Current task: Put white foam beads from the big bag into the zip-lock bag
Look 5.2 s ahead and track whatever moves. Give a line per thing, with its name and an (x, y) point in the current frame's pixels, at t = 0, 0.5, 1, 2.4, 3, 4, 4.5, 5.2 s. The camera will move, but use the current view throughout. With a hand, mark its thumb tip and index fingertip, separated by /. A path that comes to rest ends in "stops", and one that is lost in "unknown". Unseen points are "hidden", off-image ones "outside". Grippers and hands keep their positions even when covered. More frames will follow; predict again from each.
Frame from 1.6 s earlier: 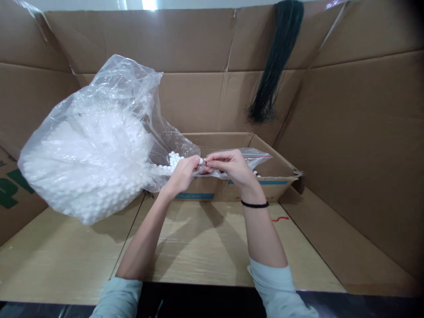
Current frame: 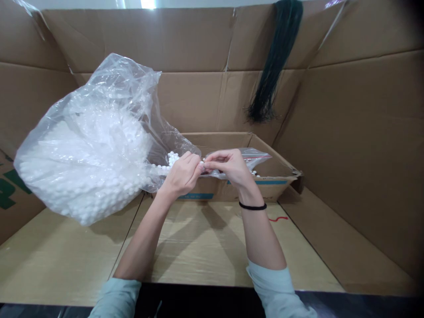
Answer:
white foam bead: (203, 163) (228, 145) hidden hidden hidden hidden hidden hidden
left hand: (203, 163)/(198, 174) (190, 158)/(184, 167) (182, 169)/(182, 174) (198, 155)/(193, 170) (205, 158)/(202, 166) (210, 164)/(207, 161) (210, 164)/(205, 164) (208, 164)/(203, 161)
right hand: (203, 165)/(205, 163) (230, 147)/(232, 147) (268, 158)/(266, 156) (210, 166)/(208, 169) (218, 162)/(216, 165) (208, 162)/(204, 166) (203, 167)/(203, 166) (208, 160)/(205, 166)

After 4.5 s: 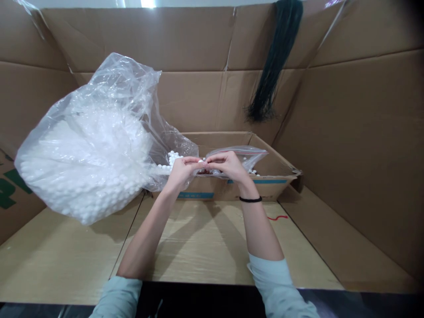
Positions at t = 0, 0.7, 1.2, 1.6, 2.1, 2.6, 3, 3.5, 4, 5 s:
right hand: (204, 166)/(204, 165) (209, 160)/(206, 165) (207, 161)/(205, 167) (206, 161)/(203, 165) (205, 161)/(203, 164) (205, 161)/(202, 164) (205, 161)/(202, 165) (205, 161)/(201, 165) (213, 163)/(207, 166) (215, 169)/(208, 167)

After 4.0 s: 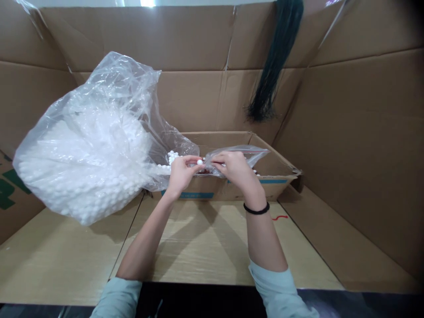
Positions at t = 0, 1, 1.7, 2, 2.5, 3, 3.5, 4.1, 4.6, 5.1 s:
left hand: (206, 165)/(203, 161) (208, 170)/(204, 163) (204, 163)/(202, 158) (205, 164)/(203, 158) (205, 164)/(204, 156) (205, 164)/(208, 157) (205, 164)/(209, 158) (206, 160)/(201, 155) (217, 140)/(208, 150) (191, 159)/(193, 156)
right hand: (213, 163)/(207, 166) (214, 168)/(208, 167) (204, 157)/(204, 162) (203, 162)/(203, 161) (204, 161)/(205, 159) (207, 164)/(205, 164) (206, 163)/(204, 164) (211, 162)/(206, 167) (215, 168)/(210, 168) (211, 167)/(206, 171)

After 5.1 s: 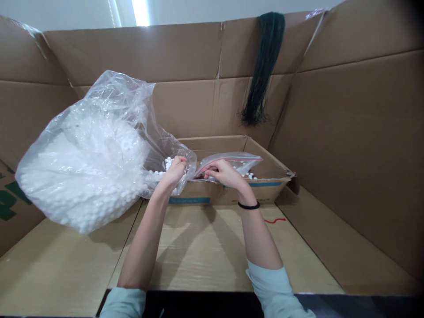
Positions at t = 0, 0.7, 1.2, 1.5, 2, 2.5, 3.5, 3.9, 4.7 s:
left hand: (186, 165)/(187, 162) (196, 164)/(194, 162) (198, 165)/(197, 161) (197, 165)/(197, 161) (199, 166)/(199, 161) (192, 161)/(190, 156) (180, 177)/(178, 173) (176, 179)/(179, 176) (179, 152)/(179, 148)
right hand: (205, 172)/(200, 176) (201, 168)/(200, 168) (198, 166)/(198, 167) (196, 166)/(197, 166) (197, 166)/(197, 165) (199, 166)/(201, 168) (204, 175)/(200, 177) (202, 179)/(196, 180) (203, 174)/(196, 177)

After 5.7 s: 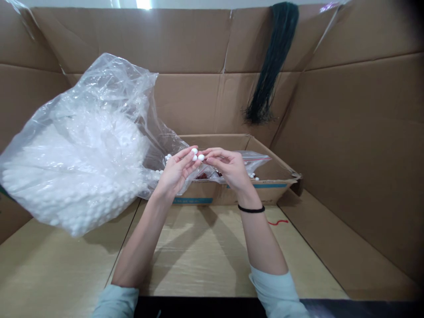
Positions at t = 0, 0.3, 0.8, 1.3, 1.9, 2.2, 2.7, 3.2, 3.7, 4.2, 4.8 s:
white foam bead: (195, 151) (194, 151) (197, 152) (200, 153) (181, 146) (186, 150) (191, 154) (193, 157) (198, 161) (201, 163) (203, 163)
left hand: (195, 152)/(197, 147) (197, 151)/(197, 147) (202, 153)/(200, 148) (206, 154)/(204, 149) (184, 148)/(182, 142) (190, 152)/(189, 145) (196, 156)/(192, 153) (198, 158)/(195, 157) (202, 162)/(199, 160) (205, 164)/(203, 162) (207, 165)/(206, 161)
right hand: (206, 159)/(206, 159) (205, 158)/(206, 158) (206, 157)/(208, 155) (207, 158)/(211, 154) (271, 146)/(271, 142) (278, 142)/(269, 145) (206, 178)/(196, 179) (206, 173)/(202, 175) (208, 173)/(202, 174) (209, 173)/(207, 173) (210, 167)/(209, 166)

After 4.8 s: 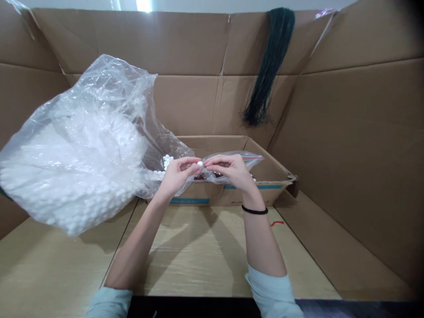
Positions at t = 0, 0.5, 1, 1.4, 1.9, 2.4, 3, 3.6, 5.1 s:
white foam bead: (200, 163) (202, 162) (202, 163) (206, 155) hidden hidden hidden hidden hidden
left hand: (203, 166)/(203, 161) (204, 164)/(206, 159) (205, 165)/(204, 159) (201, 162)/(195, 150) (197, 159)/(193, 157) (193, 159)/(192, 155) (199, 165)/(197, 161) (193, 164)/(192, 162) (194, 169)/(194, 167)
right hand: (207, 167)/(205, 167) (205, 164)/(206, 164) (204, 164)/(208, 161) (210, 156)/(208, 154) (229, 146)/(224, 145) unknown

